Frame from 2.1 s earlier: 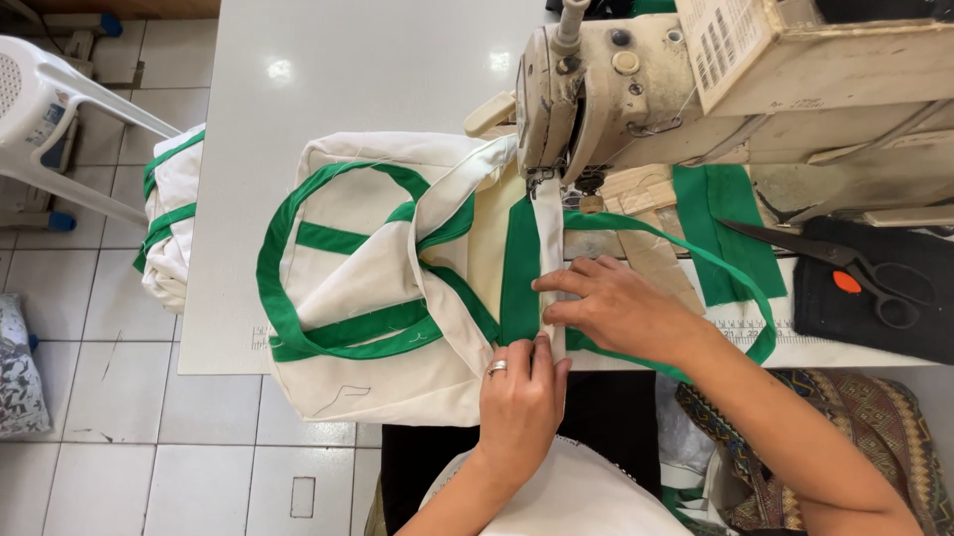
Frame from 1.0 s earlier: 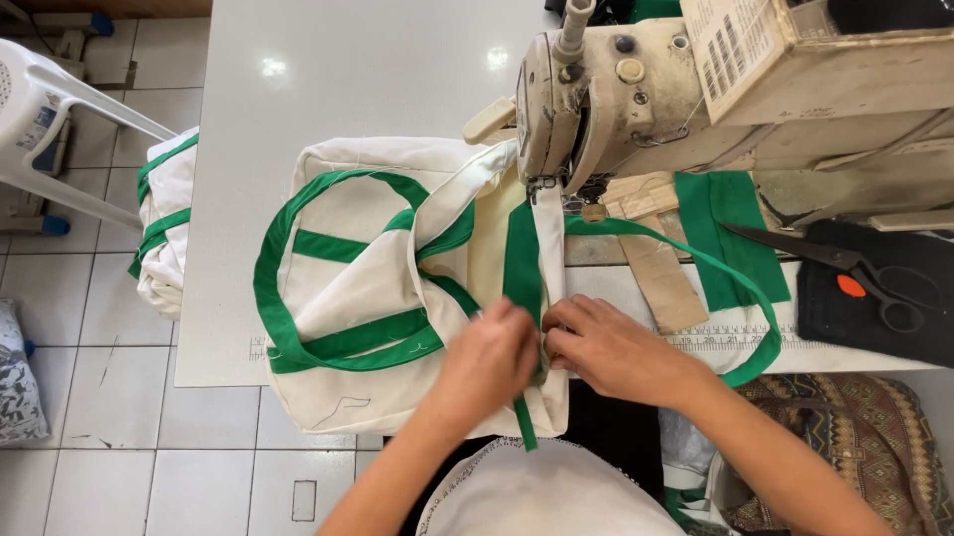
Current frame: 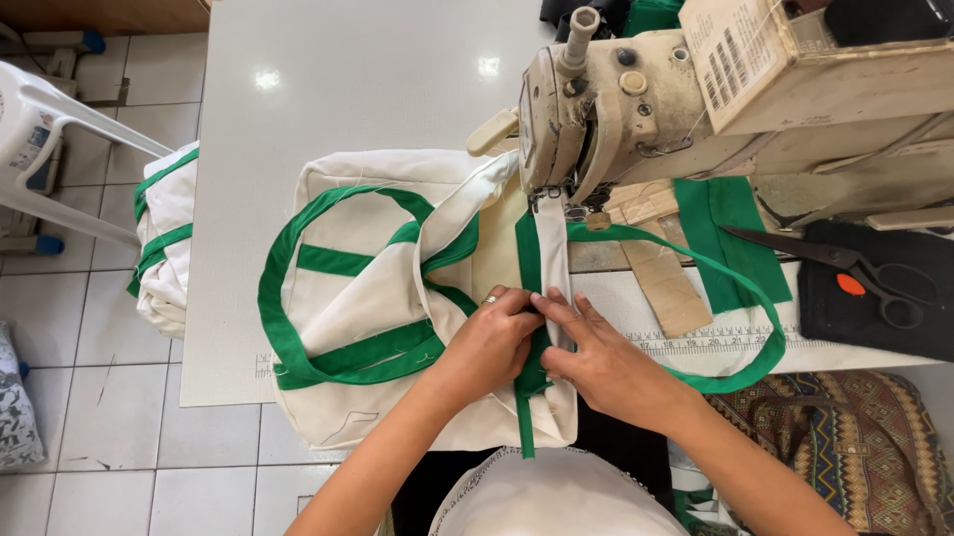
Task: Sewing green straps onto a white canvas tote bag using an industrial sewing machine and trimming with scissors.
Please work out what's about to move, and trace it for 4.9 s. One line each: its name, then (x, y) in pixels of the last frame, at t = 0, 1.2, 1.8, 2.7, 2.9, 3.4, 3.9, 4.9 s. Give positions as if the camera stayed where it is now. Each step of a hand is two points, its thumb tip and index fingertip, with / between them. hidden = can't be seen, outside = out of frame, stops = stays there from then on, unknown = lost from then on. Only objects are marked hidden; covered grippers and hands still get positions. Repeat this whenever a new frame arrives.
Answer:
white canvas tote bag with green straps: (413, 299) (414, 292) (412, 289) (412, 271) (413, 273) (418, 274) (416, 265) (418, 245)
left hand: (529, 332)/(542, 327) (528, 291)/(538, 287) (532, 289)/(544, 281) (529, 259)/(541, 249) (530, 267)/(542, 258) (535, 268)/(542, 236) (533, 263)/(543, 230) (518, 221)/(522, 213)
right hand: (545, 373)/(555, 365) (565, 360)/(553, 358) (536, 302)/(540, 233) (541, 281)/(540, 223) (547, 308)/(542, 263) (554, 314)/(545, 285) (558, 302)/(550, 287) (561, 278)/(537, 260)

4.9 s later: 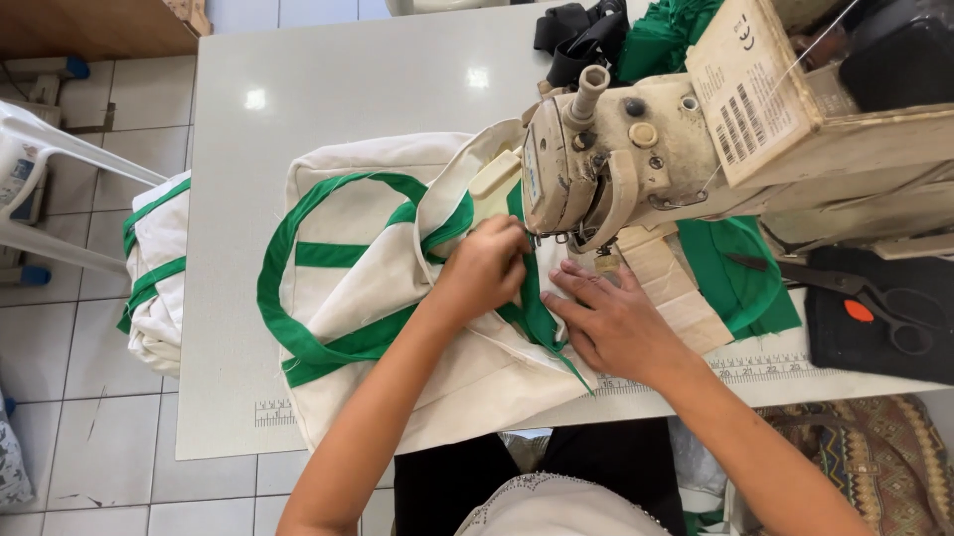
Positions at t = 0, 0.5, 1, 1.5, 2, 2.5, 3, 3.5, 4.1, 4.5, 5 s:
white canvas tote bag with green straps: (420, 287) (423, 283) (421, 280) (422, 268) (411, 271) (419, 296) (419, 291) (418, 297) (421, 298) stops
large black scissors: (856, 286) (856, 286) (856, 286) (856, 286) (856, 286) (856, 286) (856, 286) (856, 286) (849, 284) (762, 354) (619, 471)
left hand: (521, 258)/(525, 249) (551, 170)/(519, 141) (542, 158)/(528, 133) (534, 168)/(524, 169) (473, 386)/(447, 368) (495, 421)/(490, 379) (526, 414)/(515, 369) (519, 397)/(517, 401) (529, 389)/(515, 379) (528, 362)/(517, 374) (527, 367)/(516, 388)
right hand: (569, 319)/(543, 301) (569, 320)/(543, 301) (568, 319)/(544, 302) (569, 308)/(542, 294) (566, 320)/(547, 297) (567, 374)/(557, 331) (565, 390)/(537, 383) (902, 308)/(911, 274) (898, 334)/(900, 303) unknown

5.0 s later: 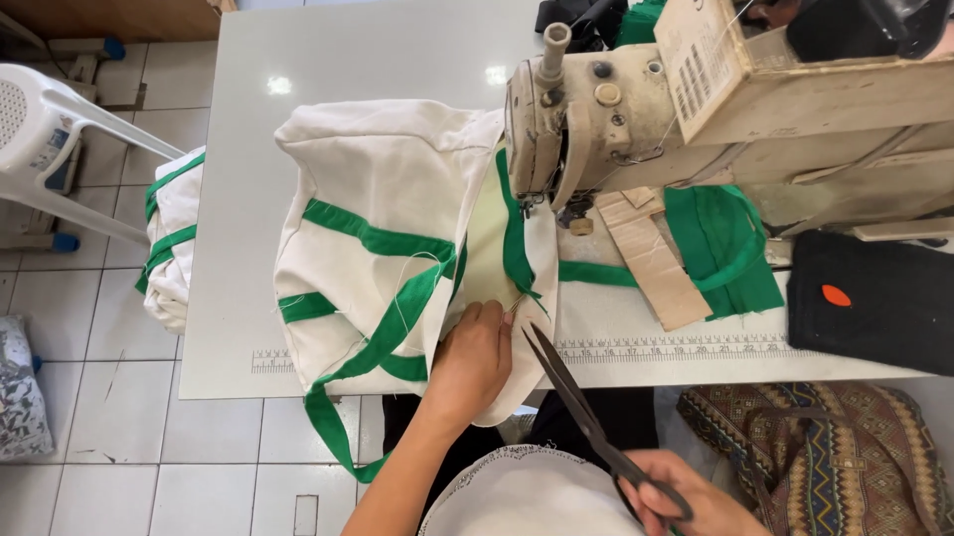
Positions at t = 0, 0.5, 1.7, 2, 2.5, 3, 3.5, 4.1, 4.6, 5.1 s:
white canvas tote bag with green straps: (417, 252) (414, 253) (413, 250) (411, 250) (415, 254) (415, 254) (421, 253) (416, 239) stops
large black scissors: (587, 421) (573, 399) (609, 354) (613, 348) (838, 285) (849, 276) (861, 267) stops
left hand: (505, 319)/(494, 338) (506, 321)/(497, 335) (532, 342)/(507, 346) (537, 341)/(507, 344) outside (469, 483)/(462, 490) (509, 418)/(501, 401) (502, 324)/(486, 297) (502, 315)/(511, 307) (509, 310)/(516, 311)
right hand: (641, 482)/(637, 502) (605, 454)/(608, 469) (672, 416)/(700, 377) (690, 395)/(703, 369) (835, 368)/(838, 344) unknown

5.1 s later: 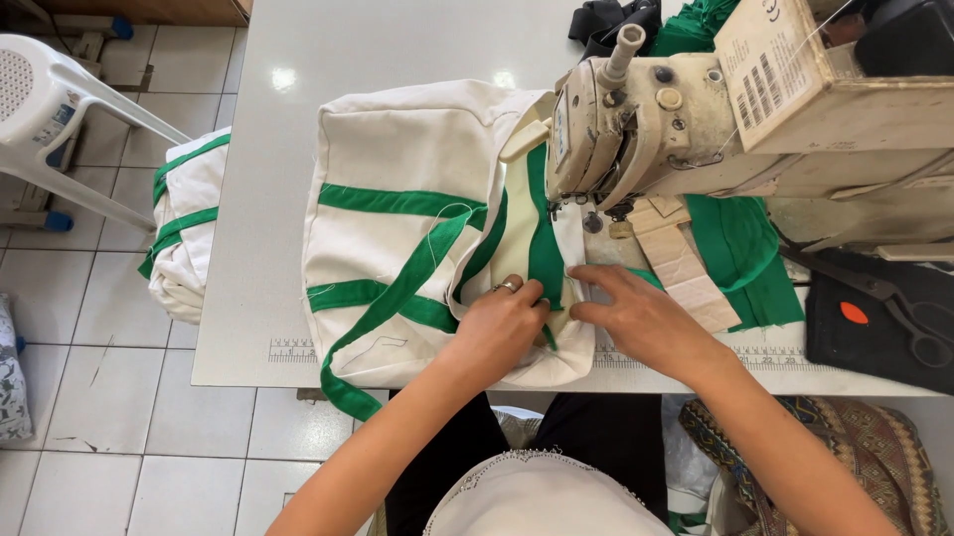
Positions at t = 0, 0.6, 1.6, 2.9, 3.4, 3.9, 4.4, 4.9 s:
left hand: (531, 312)/(539, 313) (546, 321)/(548, 321) (547, 316)/(552, 314) (549, 315)/(559, 292) (575, 329)/(553, 326) (569, 328)/(565, 324) (566, 329)/(558, 332) (541, 324)/(538, 313)
right hand: (600, 306)/(581, 317) (590, 313)/(570, 319) (590, 362)/(559, 351) (590, 286)/(563, 287) (580, 282)/(575, 281) (580, 295)/(571, 300) (578, 320)/(567, 314) (598, 334)/(569, 310)

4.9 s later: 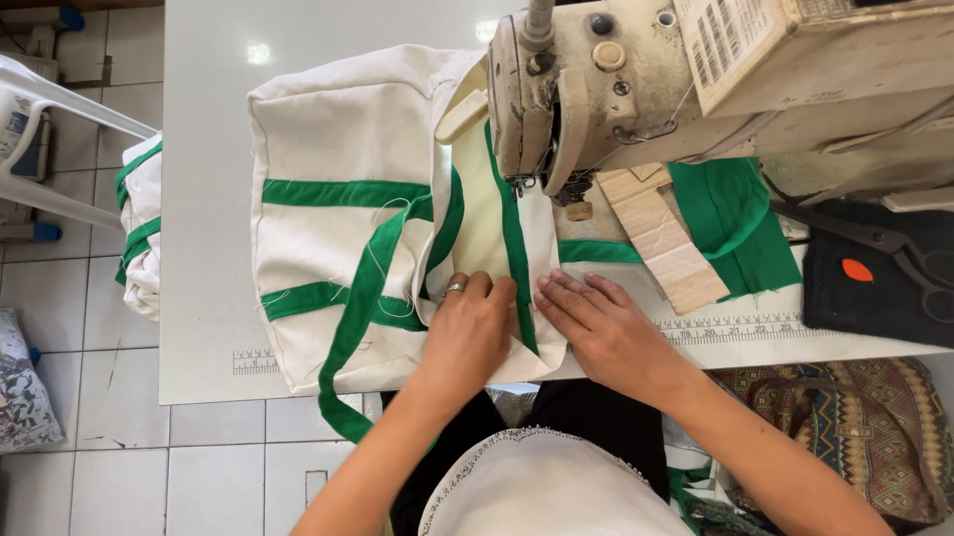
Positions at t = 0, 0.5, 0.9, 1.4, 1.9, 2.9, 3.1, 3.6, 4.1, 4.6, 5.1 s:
left hand: (509, 313)/(504, 302) (524, 320)/(529, 316) (519, 317)/(523, 317) (511, 308)/(520, 303) (518, 299)/(526, 292) (521, 350)/(523, 314) (511, 340)/(520, 313) (517, 296)/(528, 296) (524, 293)/(528, 297) (517, 314)/(518, 310) (509, 331)/(526, 305)
right hand: (567, 322)/(535, 300) (564, 322)/(530, 295) (561, 319)/(525, 297) (561, 307)/(531, 315) (560, 314)/(530, 325) (529, 279)/(531, 277) (526, 283)/(534, 278) (531, 273)/(525, 270) (530, 273)/(530, 268) (526, 281)/(528, 268) (544, 302)/(528, 283)

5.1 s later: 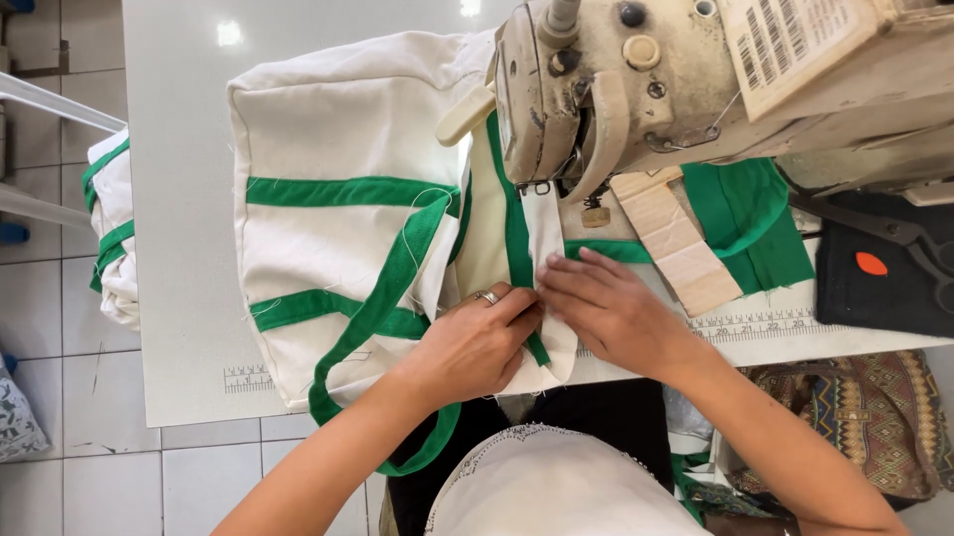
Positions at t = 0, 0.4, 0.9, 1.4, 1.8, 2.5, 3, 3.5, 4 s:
left hand: (518, 342)/(535, 313) (520, 336)/(528, 321) (508, 103)/(491, 108) (510, 113)/(502, 113) (523, 245)/(526, 249) (545, 241)/(537, 249) (529, 278)/(543, 253) (529, 276)/(537, 251) (513, 293)/(540, 250)
right hand: (554, 312)/(537, 292) (571, 327)/(530, 304) (566, 338)/(535, 310) (564, 337)/(534, 306) (569, 334)/(537, 310) (570, 331)/(543, 311) (557, 337)/(534, 311) (552, 338)/(529, 310) (556, 347)/(534, 328)

